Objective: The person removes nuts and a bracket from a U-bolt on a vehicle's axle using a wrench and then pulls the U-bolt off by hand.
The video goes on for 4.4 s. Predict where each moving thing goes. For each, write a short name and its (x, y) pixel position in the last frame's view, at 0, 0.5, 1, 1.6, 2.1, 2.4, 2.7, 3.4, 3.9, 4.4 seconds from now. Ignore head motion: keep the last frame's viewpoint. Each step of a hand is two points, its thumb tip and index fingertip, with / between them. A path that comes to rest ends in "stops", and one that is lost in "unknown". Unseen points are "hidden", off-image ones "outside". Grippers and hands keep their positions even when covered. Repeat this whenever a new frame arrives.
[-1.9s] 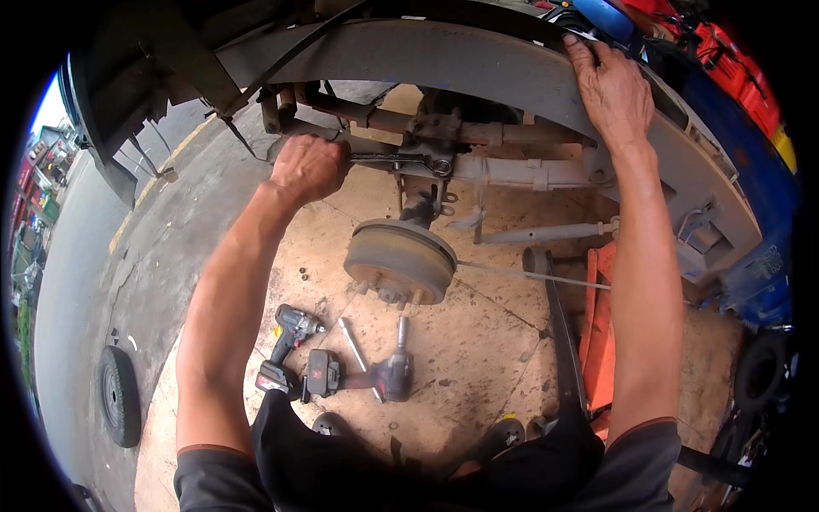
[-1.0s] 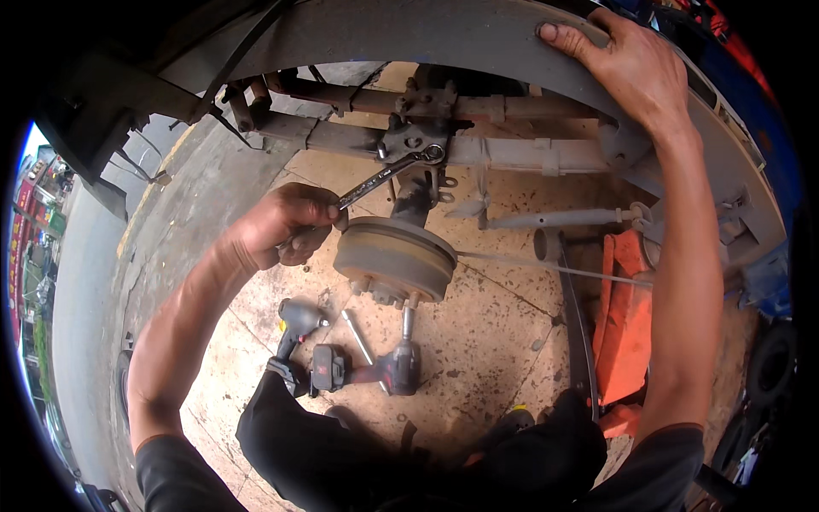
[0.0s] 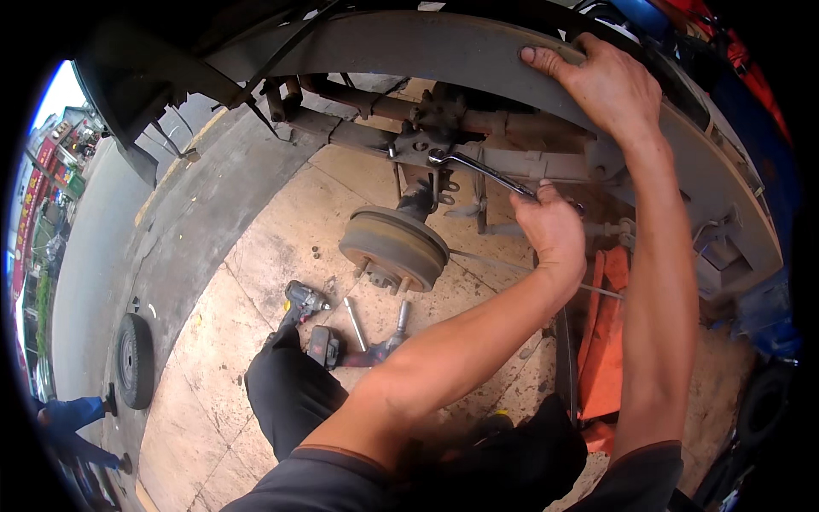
silver double-ended ring wrench: (508, 183) (368, 198) (356, 199) (370, 147) (366, 151) (372, 172) (352, 192) (458, 215) (510, 177) (331, 180)
small dark hex nut: (436, 157) (430, 153) (430, 153) (430, 153) (433, 157) (436, 153) (420, 156) (426, 157) (433, 158) (433, 158)
left hand: (546, 178)/(542, 180) (364, 220)/(362, 234) (350, 215)/(330, 213) (341, 144)/(327, 149) (341, 149)/(337, 150) (346, 188)/(339, 190) (357, 212)/(335, 215) (483, 218)/(484, 226) (540, 193)/(541, 197) (332, 191)/(326, 200)
right hand: (519, 62)/(578, 46) (517, 59)/(574, 53) (456, 150)/(467, 129) (437, 170)/(446, 147) (437, 172)/(446, 151) (439, 162)/(448, 139) (559, 12)/(596, 10) (598, 33)/(624, 65) (595, 39)/(614, 69) (596, 37)/(620, 73)

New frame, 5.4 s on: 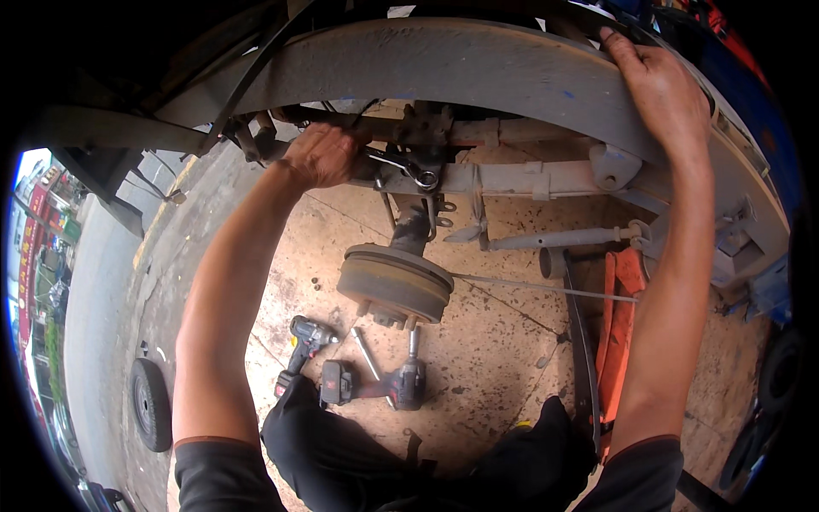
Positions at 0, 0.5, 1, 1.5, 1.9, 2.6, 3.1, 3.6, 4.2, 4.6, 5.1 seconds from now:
silver double-ended ring wrench: (362, 150) (375, 143) (357, 155) (331, 236) (398, 247) (503, 198) (505, 190) (498, 215) (314, 222) (347, 175) (366, 147)
small dark hex nut: (427, 179) (428, 185) (421, 173) (407, 181) (440, 183) (423, 179) (426, 178) (420, 178) (421, 180) stops
left hand: (353, 153)/(354, 140) (357, 150)/(365, 140) (352, 158)/(344, 155) (331, 266)/(312, 271) (384, 276)/(391, 289) (547, 188)/(544, 197) (530, 185)/(536, 191) (525, 209)/(523, 212) (325, 243)/(309, 248) (339, 176)/(327, 178) (352, 141)/(354, 139)
right hand: (603, 33)/(625, 62) (604, 33)/(624, 62) (597, 29)/(619, 54) (592, 31)/(617, 70) (586, 60)/(637, 84) (573, 66)/(623, 50) (572, 66)/(620, 54) (567, 65)/(617, 50) (570, 67)/(619, 51) (569, 71)/(615, 57) (578, 72)/(632, 54)

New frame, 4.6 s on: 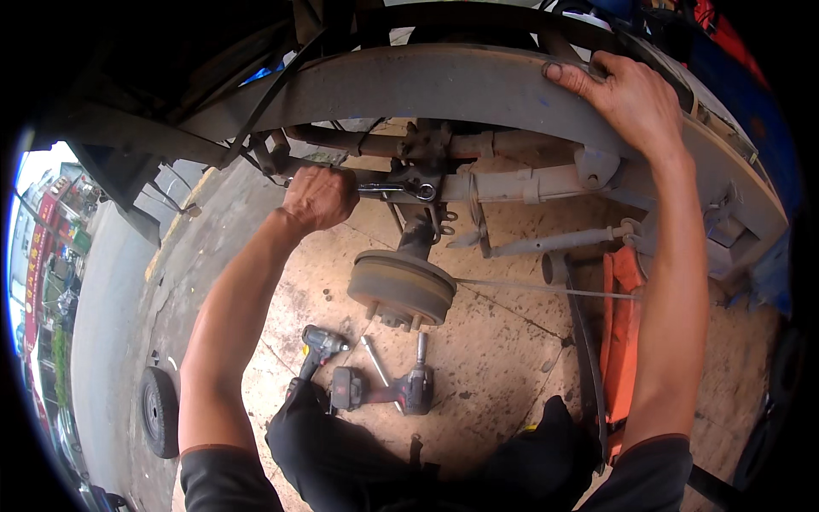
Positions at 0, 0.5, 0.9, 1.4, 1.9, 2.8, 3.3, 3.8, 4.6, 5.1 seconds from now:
silver double-ended ring wrench: (358, 188) (375, 163) (373, 168) (357, 192) (366, 246) (525, 190) (355, 242) (352, 211) (372, 173) (386, 162)
left hand: (351, 188)/(340, 190) (362, 157)/(365, 155) (362, 162)/(362, 160) (345, 200)/(338, 204) (363, 270)/(357, 276) (559, 211)/(559, 214) (358, 248)/(345, 246) (339, 219)/(338, 226) (376, 154)/(367, 160) (389, 154)/(381, 157)
right hand: (547, 84)/(595, 66) (557, 84)/(611, 61) (557, 83)/(611, 60) (538, 77)/(585, 60) (547, 68)/(598, 83) (558, 78)/(601, 56) (559, 78)/(605, 55) (561, 79)/(603, 60) (561, 76)/(600, 76) (562, 74)/(600, 74)

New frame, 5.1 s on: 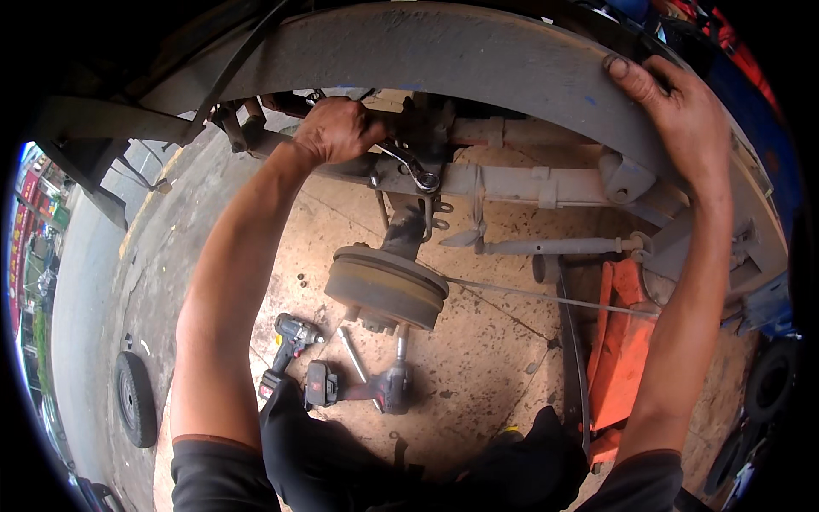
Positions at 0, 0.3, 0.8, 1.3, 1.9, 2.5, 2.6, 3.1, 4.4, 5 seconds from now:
silver double-ended ring wrench: (376, 140) (372, 149) (353, 207) (471, 235) (463, 247) (354, 166) (355, 163) (382, 136) (443, 248) (472, 274)
left hand: (381, 131)/(371, 133) (368, 132)/(364, 128) (364, 230)/(326, 242) (488, 218)/(495, 233) (463, 260)/(459, 265) (364, 155)/(348, 167) (369, 150)/(354, 158) (394, 125)/(365, 125) (460, 242)/(463, 260) (483, 276)/(477, 294)
right hand: (612, 69)/(641, 76) (613, 73)/(645, 72) (586, 62)/(621, 58) (592, 65)/(632, 58) (596, 70)/(631, 68) (600, 74)/(643, 64) (600, 75)/(642, 64) (607, 69)/(640, 78) (597, 71)/(640, 58) (591, 69)/(633, 62)

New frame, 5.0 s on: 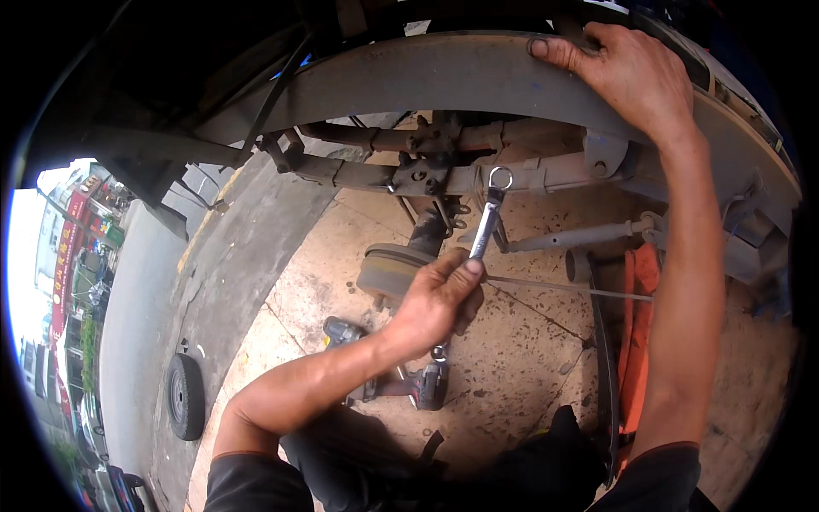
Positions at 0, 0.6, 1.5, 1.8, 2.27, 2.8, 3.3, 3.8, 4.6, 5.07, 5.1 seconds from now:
silver double-ended ring wrench: (475, 259) (378, 186) (375, 194) (421, 238) (486, 218) (364, 194) (387, 173) (375, 188) (487, 239) (514, 203) (506, 210)
left hand: (483, 259)/(482, 278) (395, 177)/(376, 189) (393, 191)/(377, 192) (432, 232)/(433, 255) (494, 201)/(502, 216) (375, 189)/(371, 202) (398, 168)/(386, 174) (390, 180)/(377, 196) (474, 209)/(490, 221) (512, 186)/(521, 191) (513, 200)/(520, 204)
right hand: (536, 59)/(598, 42) (551, 59)/(611, 38) (546, 59)/(601, 36) (539, 58)/(597, 37) (546, 58)/(598, 50) (550, 57)/(607, 41) (547, 60)/(607, 42) (538, 57)/(601, 61) (545, 59)/(603, 45) (556, 55)/(605, 53) (557, 55)/(606, 52)

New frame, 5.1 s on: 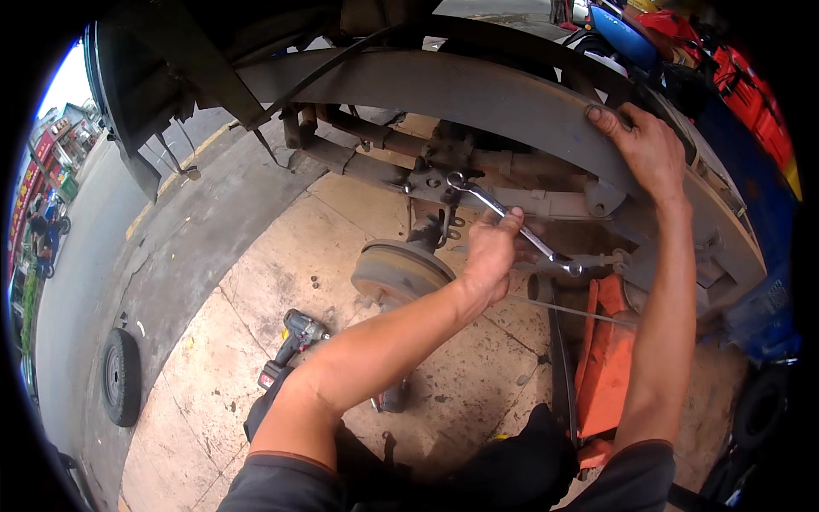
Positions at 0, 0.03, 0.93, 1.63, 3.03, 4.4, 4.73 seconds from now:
silver double-ended ring wrench: (516, 224) (510, 228) (415, 157) (401, 165) (333, 290) stops
left hand: (518, 209)/(523, 215) (518, 221)/(521, 226) (425, 161)/(411, 157) (421, 168)/(393, 176) (349, 283)/(353, 286) stops
right hand: (592, 115)/(621, 119) (592, 115)/(621, 119) (592, 114)/(623, 110) (591, 114)/(623, 107) (447, 198)/(462, 189) (466, 173)/(473, 184) (448, 194)/(473, 190)

